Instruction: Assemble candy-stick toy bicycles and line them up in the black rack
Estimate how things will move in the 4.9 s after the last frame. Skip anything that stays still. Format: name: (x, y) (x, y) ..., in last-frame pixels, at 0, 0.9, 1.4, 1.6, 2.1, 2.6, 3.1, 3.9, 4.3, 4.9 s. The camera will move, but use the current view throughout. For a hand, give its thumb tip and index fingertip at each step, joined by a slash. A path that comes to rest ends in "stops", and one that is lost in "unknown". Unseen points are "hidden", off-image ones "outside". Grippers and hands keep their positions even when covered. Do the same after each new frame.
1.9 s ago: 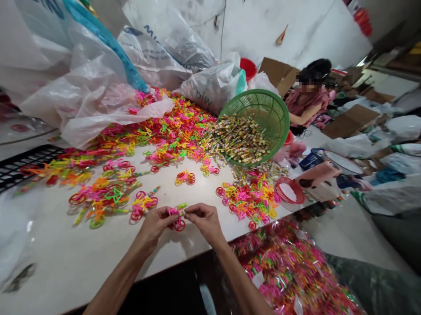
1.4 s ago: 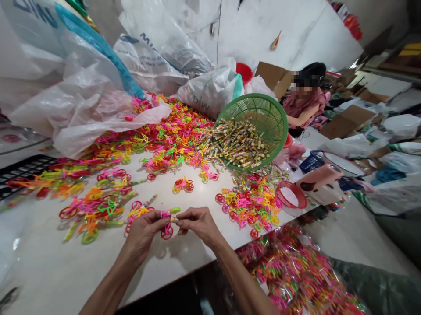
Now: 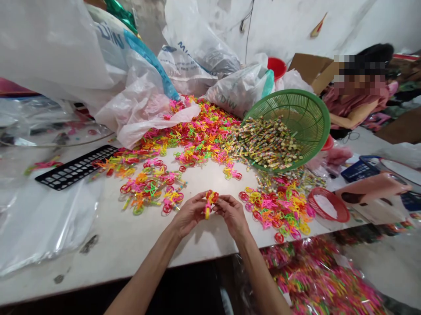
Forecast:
yellow toy bicycle with red wheels: (211, 199) (203, 207) (206, 211) (206, 212) (203, 217) (195, 222) (188, 219) (193, 194) (164, 194) (193, 208)
pink toy bicycle with yellow wheel: (209, 208) (207, 218) (210, 222) (209, 224) (205, 228) (200, 225) (209, 216) hidden hidden hidden
wrapped candy stick: hidden (214, 211) (213, 214) (213, 215) (213, 220) (202, 221) (211, 215) hidden hidden hidden
wrapped candy stick: hidden hidden hidden hidden hidden hidden hidden hidden (242, 171) (201, 206)
left hand: (210, 203)/(213, 192) (207, 213)/(209, 201) (208, 215)/(211, 210) (207, 215)/(207, 215) (207, 220)/(204, 218) (194, 215)/(198, 213) (187, 223)/(186, 213) (197, 193)/(195, 188) (167, 190)/(165, 184) (188, 206)/(191, 199)
right hand: (218, 200)/(218, 198) (214, 212)/(213, 209) (217, 217)/(217, 208) (217, 218)/(219, 208) (210, 223)/(214, 207) (206, 224)/(207, 219) (215, 215)/(218, 209) (249, 167)/(247, 166) (236, 173)/(238, 170) (196, 199)/(199, 200)

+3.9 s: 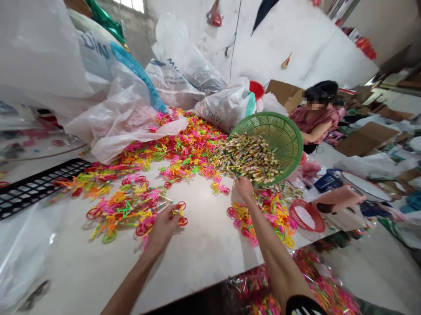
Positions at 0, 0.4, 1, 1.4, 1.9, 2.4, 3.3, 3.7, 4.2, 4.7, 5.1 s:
yellow toy bicycle with red wheels: (179, 213) (145, 215) (179, 229) (177, 234) (142, 204) (142, 204) (142, 204) (142, 204) (142, 204) hidden hidden
wrapped candy stick: hidden (230, 186) (188, 226) (183, 232) (156, 204) (156, 204) (156, 204) (156, 204) (156, 204) hidden hidden
pink toy bicycle with yellow wheels: hidden hidden hidden hidden hidden (194, 201) (181, 232) (180, 236) (177, 242) hidden hidden
wrapped candy stick: hidden hidden hidden hidden hidden (230, 175) (188, 225) (189, 229) (186, 236) hidden hidden
pink and orange toy bicycle with green wheel: hidden hidden hidden hidden hidden (197, 208) (179, 201) (179, 201) (179, 201) (179, 201) (183, 206)
left hand: (184, 214)/(182, 208) (150, 213)/(147, 205) (175, 232)/(177, 222) (176, 235)/(178, 227) (191, 192)/(195, 186) (193, 200)/(194, 197) (183, 228)/(185, 226) (182, 233)/(185, 231) (183, 238)/(181, 242) (158, 199)/(164, 187) (178, 205)/(184, 199)
right hand: (237, 182)/(235, 181) (224, 189)/(226, 186) (183, 222)/(186, 222) (178, 228)/(183, 232) (223, 192)/(222, 190) (232, 179)/(229, 175) (191, 222)/(197, 217) (192, 229)/(196, 223) (184, 239)/(188, 235) (229, 175)/(230, 172) (225, 194)/(226, 193)

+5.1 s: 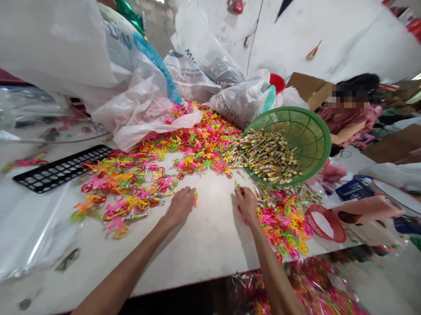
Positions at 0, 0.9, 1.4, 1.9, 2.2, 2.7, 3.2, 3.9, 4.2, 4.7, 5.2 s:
pink and orange toy bicycle with green wheel: (195, 199) (187, 211) (204, 229) (202, 232) (199, 232) (184, 222) (180, 210) hidden hidden hidden hidden
wrapped candy stick: (237, 186) (227, 239) (216, 229) (209, 230) (206, 230) (189, 225) (183, 214) hidden hidden hidden hidden
orange toy bicycle with green wheel: hidden hidden hidden hidden hidden hidden hidden hidden (188, 191) (195, 218) (191, 227)
wrapped candy stick: hidden (230, 185) (230, 185) (230, 185) (230, 185) (230, 185) (230, 185) (214, 196) (213, 207) (203, 218) (199, 225)
left hand: (190, 198)/(196, 192) (188, 215)/(189, 213) (207, 229)/(203, 228) (204, 230)/(201, 228) (202, 229)/(197, 230) (188, 215)/(186, 218) (182, 203)/(179, 207) (192, 165)/(191, 164) (192, 186)/(188, 186) (197, 221)/(195, 219) (195, 227)/(195, 229)
right hand: (237, 191)/(238, 190) (229, 240)/(226, 232) (220, 229)/(218, 229) (215, 229)/(212, 232) (211, 229)/(208, 233) (192, 225)/(188, 227) (184, 218)/(180, 220) (216, 196)/(216, 198) (217, 204)/(219, 203) (208, 217)/(206, 215) (203, 224)/(203, 219)

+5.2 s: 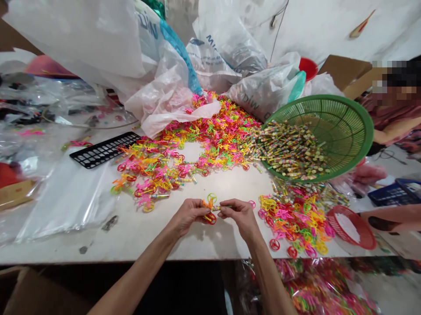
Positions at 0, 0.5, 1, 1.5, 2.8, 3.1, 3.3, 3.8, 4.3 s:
orange toy bicycle with green wheel: (210, 209) (200, 198) hidden hidden hidden hidden hidden hidden hidden
wrapped candy stick: (216, 208) (208, 199) (199, 194) (199, 194) hidden hidden hidden hidden hidden
green and yellow toy bicycle: hidden hidden hidden (205, 182) (203, 223) (195, 210) (185, 189) hidden hidden
wrapped candy stick: hidden hidden hidden hidden (210, 221) (201, 209) (197, 194) (197, 194) hidden
pink toy bicycle with green and pink wheels: hidden hidden hidden hidden hidden hidden hidden (208, 169) (204, 179)
wrapped candy stick: hidden hidden hidden hidden hidden hidden hidden (252, 164) (231, 182)
left hand: (213, 209)/(213, 211) (199, 194)/(197, 198) (206, 174)/(209, 177) (204, 174)/(202, 175) (205, 222)/(206, 220) (195, 208)/(194, 209) (186, 182)/(191, 173) (206, 171)/(206, 169) (207, 176)/(203, 175)
right hand: (221, 208)/(221, 204) (214, 198)/(215, 186) (257, 172)/(256, 171) (224, 197)/(227, 191) (210, 216)/(211, 221) (204, 206)/(201, 212) (220, 193)/(219, 191) (253, 168)/(250, 165) (237, 182)/(234, 183)

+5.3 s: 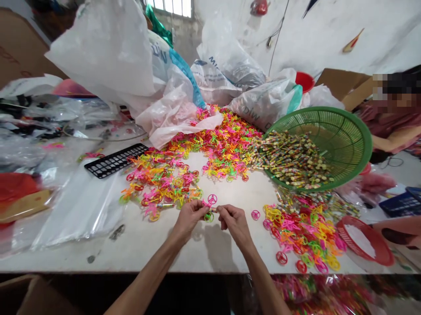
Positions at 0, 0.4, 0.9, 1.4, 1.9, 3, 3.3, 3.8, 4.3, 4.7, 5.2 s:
pink toy bicycle with green and pink wheels: (210, 207) (213, 194) stops
pink toy bicycle with lime and red wheels: hidden hidden hidden (218, 190) (213, 216) (213, 259) (213, 261) (205, 226) (211, 227) (210, 233) (197, 217)
wrapped candy stick: hidden hidden hidden (240, 194) (230, 207) (230, 260) (231, 260) (234, 221) (219, 230) (217, 234) (204, 217)
yellow toy bicycle with red and yellow wheels: hidden hidden hidden (226, 193) (225, 215) (223, 254) (225, 255) (234, 228) (237, 220) stops
left hand: (208, 205)/(206, 207) (220, 173)/(226, 172) unknown
right hand: (220, 207)/(216, 211) (233, 195)/(231, 192) (255, 171)/(254, 172) (244, 195)/(241, 195) (230, 211)/(234, 210) (229, 262)/(230, 253) (231, 263)/(229, 258) (233, 228)/(233, 226) (222, 230)/(220, 228) (221, 234)/(219, 230) (208, 219)/(205, 216)

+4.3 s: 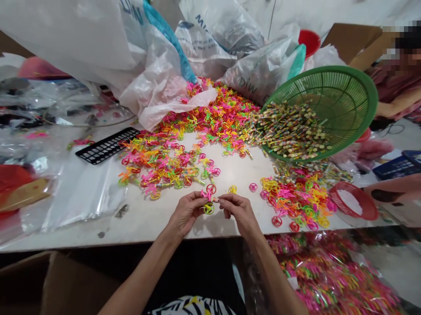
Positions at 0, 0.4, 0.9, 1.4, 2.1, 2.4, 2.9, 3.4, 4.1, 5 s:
pink toy bicycle with lime and red wheels: (209, 199) (208, 204) (194, 191) (202, 191) (176, 166) hidden hidden hidden hidden hidden
wrapped candy stick: (216, 200) (215, 204) (201, 190) (208, 191) hidden hidden hidden hidden hidden hidden
yellow toy bicycle with red and yellow wheels: (232, 191) (232, 191) (232, 191) (232, 191) (232, 191) (238, 195) (227, 189) (221, 195) (188, 171) hidden
wrapped candy stick: hidden hidden hidden hidden hidden (247, 151) (236, 193) (228, 195) (200, 178) hidden
left hand: (210, 199)/(207, 196) (211, 204)/(208, 202) (196, 192)/(195, 190) (203, 191)/(202, 190) (182, 164)/(174, 157) (223, 188)/(232, 183) (227, 188)/(228, 190) (224, 193)/(225, 194) (187, 172)/(186, 171) (220, 165)/(221, 166)
right hand: (220, 200)/(218, 199) (219, 203)/(216, 201) (204, 191)/(202, 189) (212, 191)/(210, 189) (234, 162)/(234, 157) (251, 152)/(251, 154) (240, 192)/(237, 193) (234, 191)/(230, 193) (210, 178)/(206, 178) (258, 156)/(256, 153)

